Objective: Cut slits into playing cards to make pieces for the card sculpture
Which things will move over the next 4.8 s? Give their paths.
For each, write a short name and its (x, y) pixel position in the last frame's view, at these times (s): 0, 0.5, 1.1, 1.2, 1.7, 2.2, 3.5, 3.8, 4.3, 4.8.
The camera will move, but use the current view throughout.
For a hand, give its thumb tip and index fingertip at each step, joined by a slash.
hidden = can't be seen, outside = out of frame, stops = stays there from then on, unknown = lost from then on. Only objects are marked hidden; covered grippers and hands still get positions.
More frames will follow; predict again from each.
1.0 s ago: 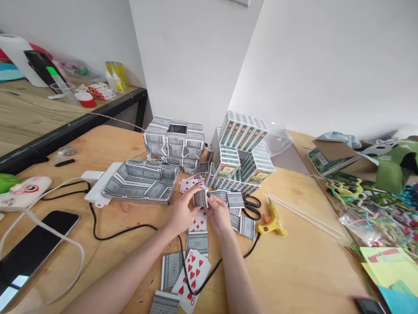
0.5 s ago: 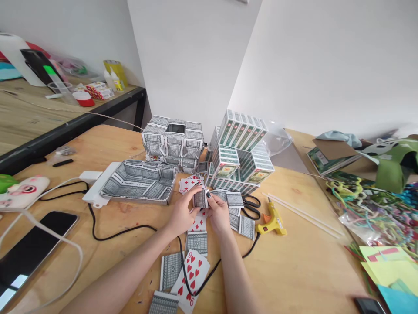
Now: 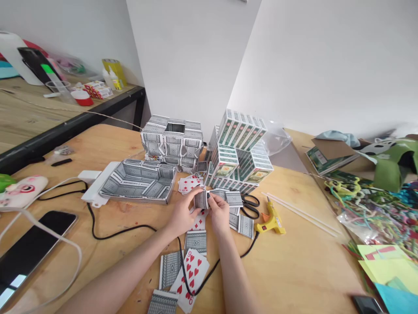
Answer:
folded grey-backed card piece: (202, 200) (203, 202) (202, 201) (198, 199) (199, 199) (199, 195) (215, 193) stops
red diamonds playing card: (199, 222) (199, 222) (199, 222) (199, 222) (199, 222) (199, 222) (199, 222) (204, 213) (199, 215) (198, 204)
left hand: (198, 209)/(203, 190) (197, 210)/(205, 193) (197, 209)/(203, 192) (196, 207)/(202, 191) (195, 207)/(201, 191) (194, 198)/(194, 190) (195, 202)/(200, 189) (206, 214)/(202, 210) (199, 203)/(194, 208) (185, 193)/(185, 193)
right hand: (209, 196)/(205, 194) (209, 197)/(206, 198) (209, 197)/(204, 196) (204, 200)/(203, 192) (200, 204)/(202, 192) (202, 200)/(203, 198) (224, 193)/(222, 200) stops

